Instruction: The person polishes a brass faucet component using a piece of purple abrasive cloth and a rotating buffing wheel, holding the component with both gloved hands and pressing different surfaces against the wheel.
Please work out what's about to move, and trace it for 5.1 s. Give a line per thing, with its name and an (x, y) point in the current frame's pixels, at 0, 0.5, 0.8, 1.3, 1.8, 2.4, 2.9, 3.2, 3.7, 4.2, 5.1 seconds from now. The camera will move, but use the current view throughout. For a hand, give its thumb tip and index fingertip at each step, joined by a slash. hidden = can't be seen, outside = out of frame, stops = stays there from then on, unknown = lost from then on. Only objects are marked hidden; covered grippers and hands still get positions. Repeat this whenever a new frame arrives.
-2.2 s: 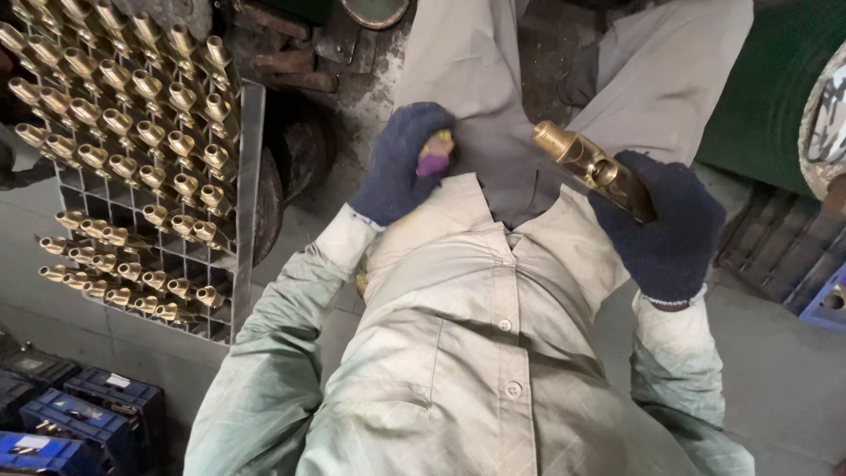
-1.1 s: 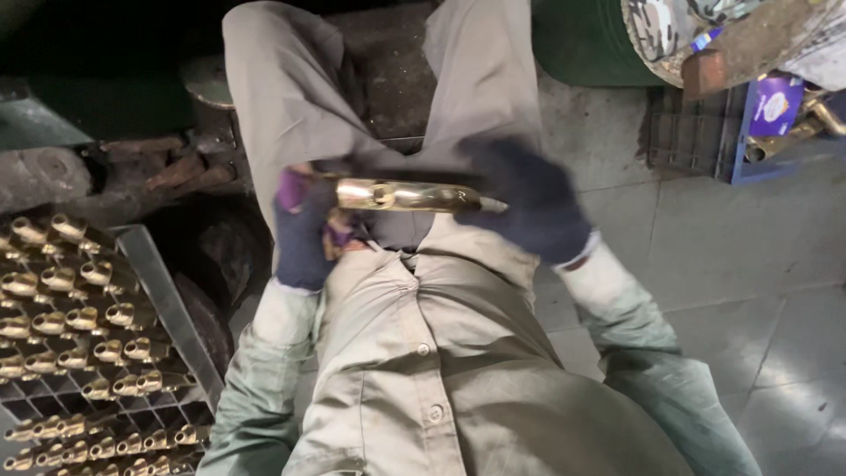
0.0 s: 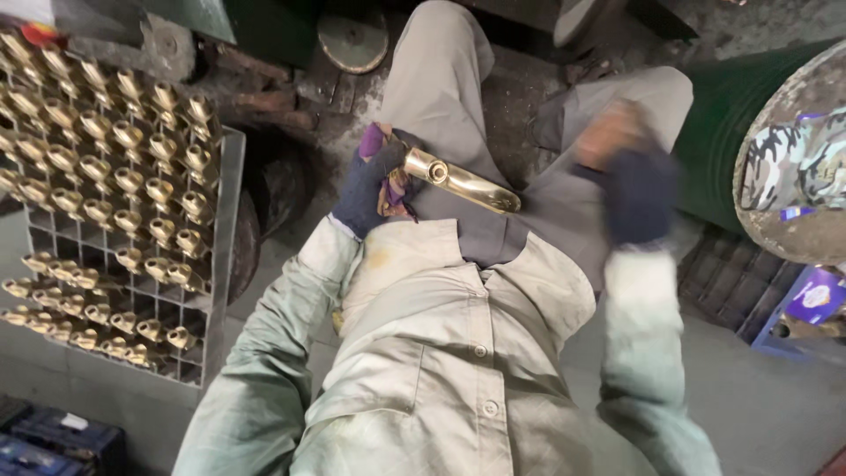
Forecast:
brass faucet component: (457, 181) (476, 165) (480, 156) (458, 164) (531, 178) (558, 159) (575, 109) (567, 104) (560, 109) (563, 108) (564, 208)
purple and yellow cloth: (386, 172) (401, 158) (405, 153) (385, 162) (442, 161) (487, 160) (516, 123) (516, 113) (512, 113) (514, 107) (480, 189)
brown polishing compound bar: (608, 132) (580, 49) (637, 49) (781, 243) (796, 235) (784, 232) stops
left hand: (397, 148)/(400, 141) (414, 134)/(415, 126) (417, 127)/(419, 121) (398, 132)/(398, 133) (463, 148)/(466, 141) (499, 126)/(506, 137) (524, 80)/(535, 99) (523, 65)/(530, 80) (517, 68)/(526, 59) (517, 58)/(527, 43) (495, 166)/(508, 168)
right hand: (616, 156)/(614, 133) (579, 61)/(572, 60) (631, 65)/(622, 53) (761, 235)/(794, 237) (750, 219)/(797, 218) (593, 161)/(598, 148) (592, 125)/(593, 106) (585, 121)/(596, 106) (583, 121)/(593, 112) (580, 127)/(599, 118) (581, 213)/(601, 185)

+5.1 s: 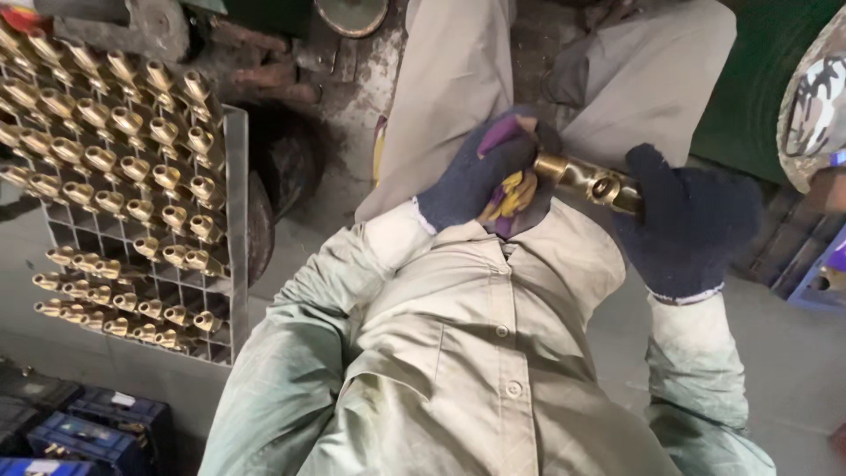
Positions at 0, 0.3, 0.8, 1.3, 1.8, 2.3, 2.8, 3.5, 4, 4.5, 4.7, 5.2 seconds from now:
brass faucet component: (598, 185) (598, 192) (615, 193) (624, 49) (608, 31) (614, 35) (620, 64) (600, 213) (585, 215) (595, 202) (596, 194) (595, 185)
purple and yellow cloth: (509, 172) (505, 181) (518, 182) (551, 67) (550, 54) (555, 47) (555, 66) (577, 127) (562, 131) (565, 124) (563, 122) (548, 107)
left hand: (524, 148)/(536, 148) (517, 155)/(534, 145) (533, 151)/(548, 144) (567, 17)/(571, 32) (556, 3)/(565, 14) (591, 6)/outside (572, 7)/(584, 24) (618, 118)/(606, 124) (604, 129)/(603, 124) (608, 120)/(612, 118) (602, 121)/(612, 105) (574, 104)/(570, 102)
right hand: (616, 190)/(636, 160) (621, 193)/(645, 162) (641, 195)/(668, 167) (646, 67)/(663, 34) (634, 55)/(647, 36) (632, 56)/(650, 35) (618, 95)/(653, 63) (566, 261)/(628, 197) (550, 263)/(615, 198) (567, 259)/(610, 184) (582, 263)/(592, 183) (576, 233)/(617, 180)

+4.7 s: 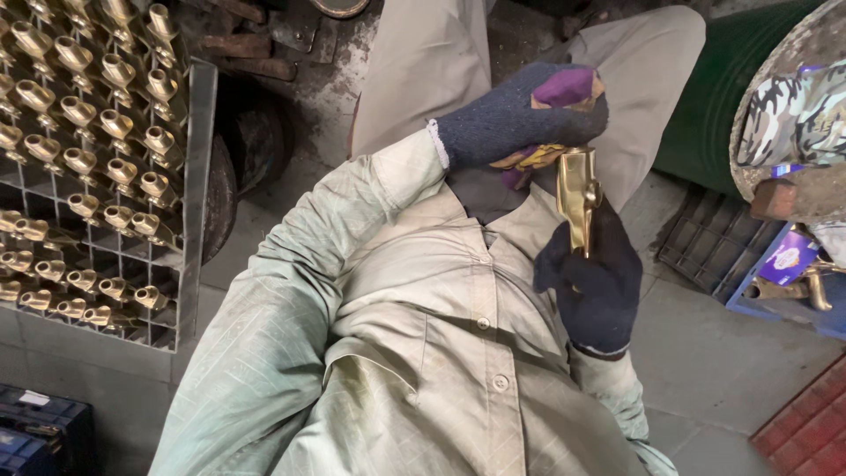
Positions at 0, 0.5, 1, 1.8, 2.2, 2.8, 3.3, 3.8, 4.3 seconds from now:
brass faucet component: (579, 198) (575, 191) (560, 177) (587, 53) (594, 53) (583, 59) (576, 55) (577, 65) (559, 181)
purple and yellow cloth: (553, 126) (537, 111) (497, 137) (536, 60) (546, 55) (537, 68) (532, 68) (519, 65) (498, 150)
left hand: (591, 127)/(599, 114) (563, 110)/(558, 109) (520, 116)/(548, 98) (546, 7)/(554, 11) (553, 3)/outside (543, 13)/(540, 3) (534, 17)/(523, 8) (526, 12)/(531, 13) (520, 117)/(537, 99)
right hand: (562, 265)/(575, 188) (554, 237)/(595, 188) (552, 229)/(589, 187) (595, 65)/(592, 72) (597, 61)/(596, 61) (578, 56)/(581, 56) (574, 53)/(578, 51) (581, 99)/(589, 77) (548, 228)/(581, 183)

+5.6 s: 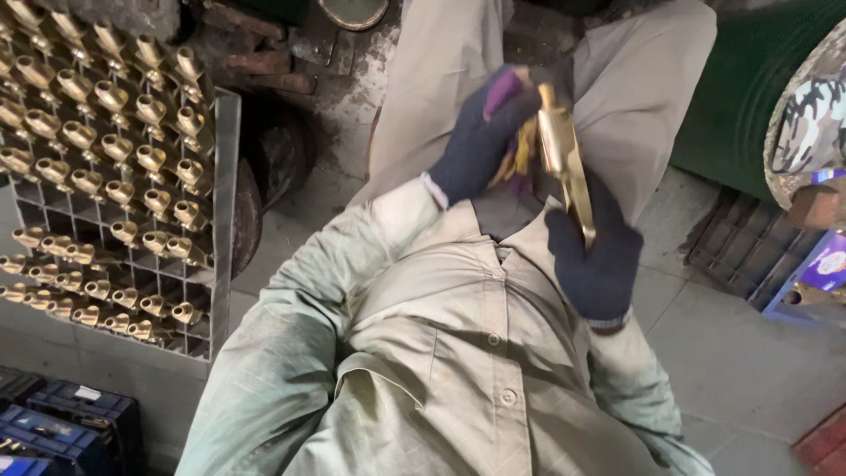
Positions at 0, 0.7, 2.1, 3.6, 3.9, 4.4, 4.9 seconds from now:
brass faucet component: (564, 159) (579, 54) (547, 59) (585, 218) (593, 237) (592, 239) (591, 248)
purple and yellow cloth: (513, 130) (551, 52) (524, 41) (539, 193) (542, 209) (540, 208) (541, 218)
left hand: (536, 118)/(547, 97) outside (554, 37)/(553, 16) (552, 181)/(569, 149) (576, 184)/(602, 148) (567, 186)/(594, 155) (570, 194)/(594, 161)
right hand: (554, 210)/(581, 168) (576, 69)/(588, 63) (549, 72)/(558, 82) (572, 269)/(608, 244) (576, 266)/(619, 234) (572, 272)/(618, 237) (568, 272)/(613, 240)

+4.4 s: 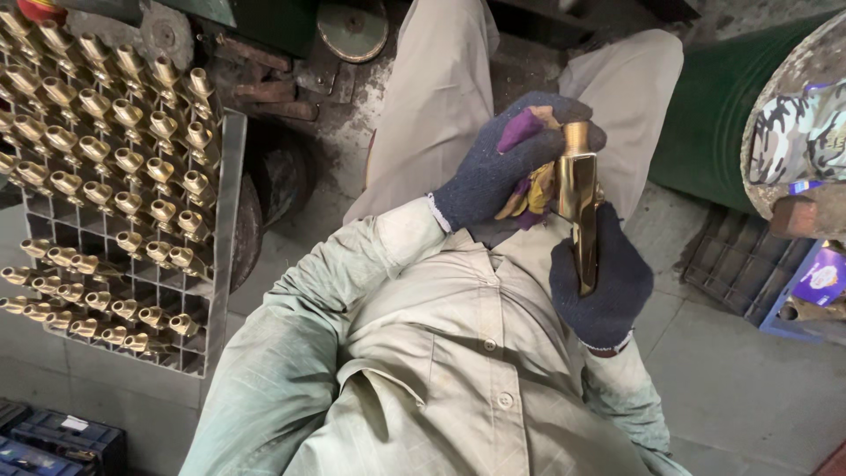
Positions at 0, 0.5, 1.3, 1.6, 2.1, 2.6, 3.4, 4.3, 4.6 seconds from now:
brass faucet component: (580, 201) (580, 209) (582, 117) (581, 131) (564, 132) (557, 257) (560, 272) (539, 315) (541, 337)
purple and yellow cloth: (529, 169) (531, 178) (543, 115) (540, 131) (509, 140) (478, 245) (475, 260) (440, 242) (468, 313)
left hand: (554, 144)/(578, 117) (556, 151)/(578, 122) (548, 72)/(547, 65) (548, 81)/(541, 68) (509, 81)/(532, 102) (494, 212)/(502, 186) (495, 245)/(505, 222) (462, 221)/(484, 221) (479, 349)/(517, 325)
right hand: (563, 241)/(606, 202) (560, 240)/(601, 205) (582, 126)/(579, 126) (575, 133)/(577, 132) (555, 156)/(558, 143) (563, 297)/(594, 262) (563, 306)/(593, 266) (572, 347)/(560, 294) (581, 357)/(548, 314)

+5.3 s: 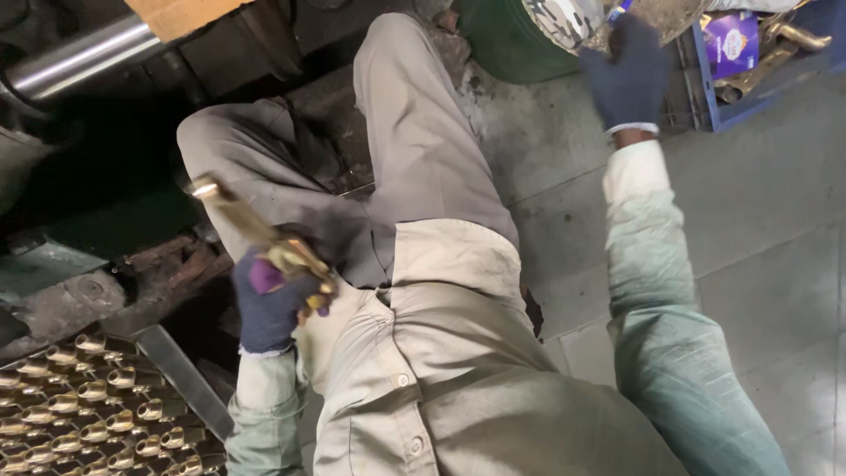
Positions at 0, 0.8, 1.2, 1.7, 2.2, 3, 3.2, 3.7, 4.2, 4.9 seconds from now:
brass faucet component: (254, 227) (244, 204) (252, 199) (244, 205) (265, 221) (377, 199) (377, 204) (366, 182) (346, 118) (338, 105)
purple and yellow cloth: (284, 275) (278, 245) (286, 244) (281, 248) (290, 267) (366, 256) (370, 261) (369, 244) (355, 182) (344, 166)
brown polishing compound bar: (582, 46) (557, 31) (319, 90) (345, 48) (617, 57) (617, 32) stops
left hand: (316, 276)/(318, 264) (298, 227)/(280, 208) (307, 224)/(285, 199) (297, 229)/(277, 207) (319, 260)/(309, 241) (406, 276)/(400, 235) (410, 277)/(401, 250) (402, 240)/(387, 200) (372, 158)/(371, 151) (349, 132)/(362, 144)
right hand: (582, 49)/(613, 14) (552, 38)/(542, 25) (323, 116)/(321, 98) (350, 83)/(341, 55) (597, 63)/(620, 48) (436, 119)/(418, 110) (351, 145)/(327, 133) (346, 125)/(328, 128) (338, 82)/(328, 100) (335, 76)/(323, 94)

